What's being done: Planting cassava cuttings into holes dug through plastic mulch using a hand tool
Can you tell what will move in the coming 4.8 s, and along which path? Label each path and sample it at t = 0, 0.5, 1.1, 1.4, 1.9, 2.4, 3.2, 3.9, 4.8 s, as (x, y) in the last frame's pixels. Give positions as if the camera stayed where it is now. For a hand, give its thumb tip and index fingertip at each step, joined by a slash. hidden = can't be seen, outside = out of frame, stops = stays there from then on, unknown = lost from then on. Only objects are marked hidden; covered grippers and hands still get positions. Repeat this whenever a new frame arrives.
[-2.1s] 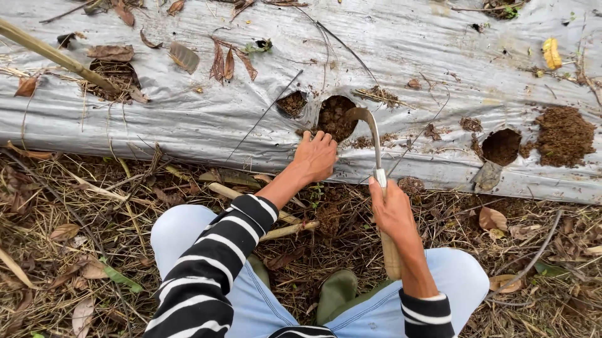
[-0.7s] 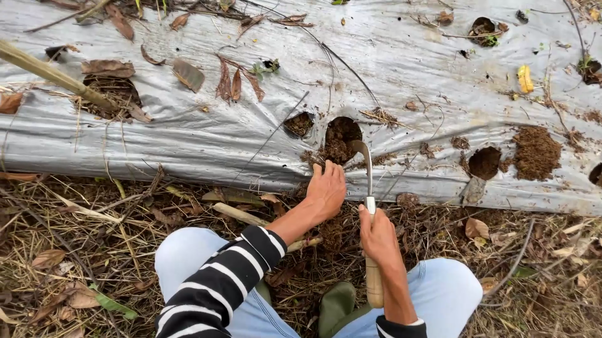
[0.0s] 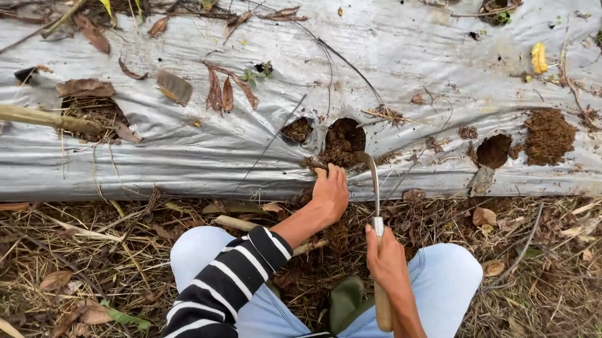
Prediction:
sickle with wooden handle: (378, 224) (363, 196) (365, 201) (388, 212) (386, 204) (391, 207) (376, 193) (382, 182) (381, 187)
left hand: (338, 199)/(342, 170) (322, 192)/(324, 166) (318, 196)/(319, 161) (312, 192)/(317, 161) (312, 190)/(312, 162) (325, 195)/(324, 166) (321, 181)/(319, 159) (322, 178)/(319, 160) (317, 182)/(313, 173)
right hand: (370, 230)/(370, 243) (359, 196)/(358, 210) (361, 205)/(361, 215) (386, 213)/(380, 229) (383, 207)/(376, 218) (392, 209)/(384, 220) (369, 191)/(371, 206) (374, 180)/(372, 197) (373, 183)/(369, 202)

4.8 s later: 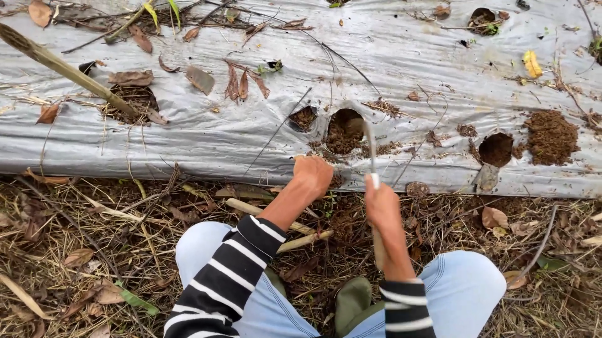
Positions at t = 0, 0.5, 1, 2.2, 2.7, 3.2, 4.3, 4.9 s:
sickle with wooden handle: (374, 181) (367, 180) (365, 190) (458, 177) (451, 133) (456, 133) (447, 135) (464, 144)
left hand: (316, 181)/(313, 174) (316, 174)/(316, 178) (313, 180)/(312, 180) (368, 158)/(369, 154) (380, 121)/(380, 114) (358, 179)/(356, 181) (379, 168)/(385, 148) (368, 214)/(364, 214)
right hand: (366, 177)/(365, 197) (361, 178)/(360, 197) (357, 189)/(361, 203) (452, 178)/(447, 197) (438, 135)/(445, 152) (447, 136)/(455, 152) (438, 138)/(444, 154) (455, 145)/(459, 160)

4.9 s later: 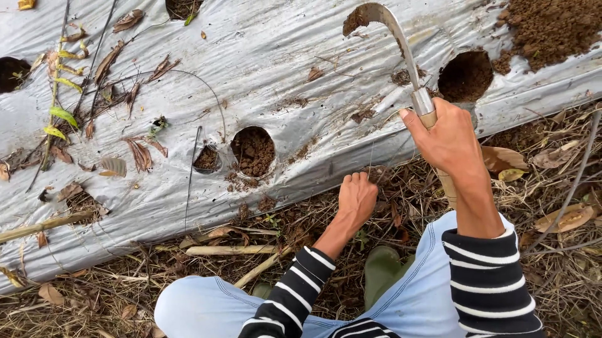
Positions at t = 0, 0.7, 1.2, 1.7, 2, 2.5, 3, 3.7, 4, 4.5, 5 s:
sickle with wooden handle: (422, 102) (416, 108) (399, 109) (368, 112) (349, 113) (349, 112) (344, 116) (345, 113) (348, 115) (382, 101) (370, 96)
handful of brown soil: hidden hidden hidden hidden hidden hidden hidden hidden (275, 149) (312, 106) (331, 106)
left hand: (367, 190)/(364, 190) (343, 143)/(346, 143) (337, 172)/(344, 167) (307, 177)/(306, 161) (293, 147)/(285, 131) (292, 143)/(286, 136) (292, 147)/(283, 141) (291, 146)/(284, 142) (284, 146)/(278, 147) (318, 97)/(312, 104) (338, 106)/(330, 92)
right hand: (404, 111)/(422, 128) (401, 115)/(416, 130) (386, 117)/(401, 129) (356, 127)/(378, 138) (342, 128)/(360, 134) (345, 124)/(360, 132) (336, 125)/(355, 134) (336, 126)/(358, 133) (339, 125)/(360, 134) (371, 110)/(388, 124) (358, 110)/(377, 117)

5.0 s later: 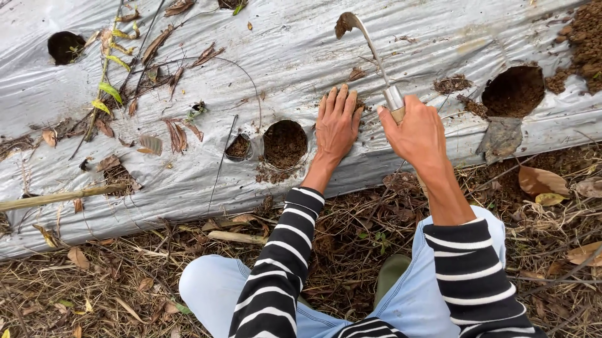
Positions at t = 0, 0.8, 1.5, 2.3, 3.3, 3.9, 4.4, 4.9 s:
sickle with wooden handle: (394, 99) (354, 119) (362, 124) (386, 125) (384, 128) stops
handful of brown soil: (354, 105) (340, 117) (340, 117) (340, 117) (340, 117) (340, 117) (340, 117) (359, 111)
left hand: (361, 106)/(354, 91) (309, 147)/(297, 126) (309, 144)/(303, 136) (310, 148)/(303, 144) (315, 146)/(310, 144) (308, 131)/(302, 139) (351, 105)/(352, 99) (362, 118)/(354, 96)
right hand: (380, 112)/(399, 120) (348, 131)/(353, 133) (356, 141)/(362, 144) (370, 135)/(378, 141) (379, 133)/(381, 143) (376, 133)/(377, 142) (372, 135)/(380, 145) (377, 132)/(379, 143)

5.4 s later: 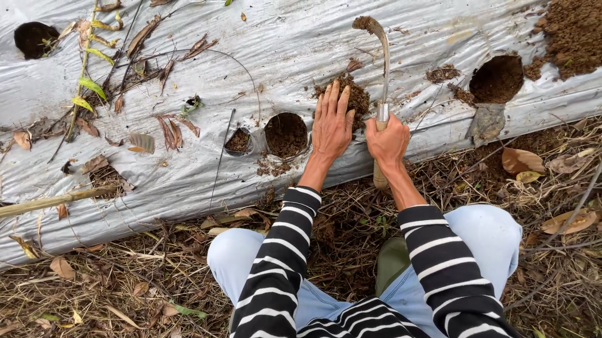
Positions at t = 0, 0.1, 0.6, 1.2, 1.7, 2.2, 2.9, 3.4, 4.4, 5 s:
sickle with wooden handle: (383, 112) (386, 110) (391, 110) (385, 111) (386, 111) (382, 112) (383, 111) (385, 112) (370, 157) (321, 170)
left hand: (353, 109)/(347, 86) (354, 110)/(349, 86) (320, 128)/(317, 116) (310, 137)/(301, 127) (313, 133)/(299, 121) (313, 138)/(306, 129) (313, 140)/(306, 131) (310, 138)/(305, 132) (303, 155)/(302, 151) (286, 154)/(288, 149)
right hand: (375, 116)/(378, 126) (377, 115)/(381, 124) (377, 116)/(386, 127) (378, 117)/(381, 127) (376, 118)/(382, 126) (374, 118)/(380, 125) (375, 119)/(381, 127) (379, 117)/(383, 126) (365, 160)/(369, 172) (315, 169)/(325, 185)

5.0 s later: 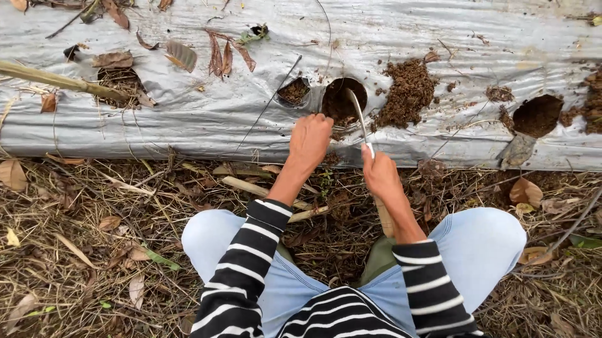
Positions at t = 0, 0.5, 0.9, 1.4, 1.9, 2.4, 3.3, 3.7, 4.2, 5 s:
sickle with wooden handle: (369, 151) (376, 165) (384, 165) (367, 149) (375, 155) (388, 154) (372, 154) (377, 163) (384, 181) (387, 174)
left hand: (326, 129)/(329, 124) (313, 169)/(319, 146) (321, 170)/(325, 144) (321, 167)/(325, 143) (322, 163)/(325, 149) (327, 158)/(325, 156) (324, 157)/(325, 157) (321, 155)/(323, 159) (323, 156)/(320, 163) (317, 159)/(314, 158)
right hand: (366, 148)/(364, 168) (371, 163)/(369, 185) (382, 160)/(378, 184) (363, 147)/(362, 165) (369, 151)/(376, 174) (379, 151)/(387, 173) (368, 150)/(368, 173) (374, 158)/(372, 181) (377, 177)/(380, 199) (380, 170)/(379, 191)

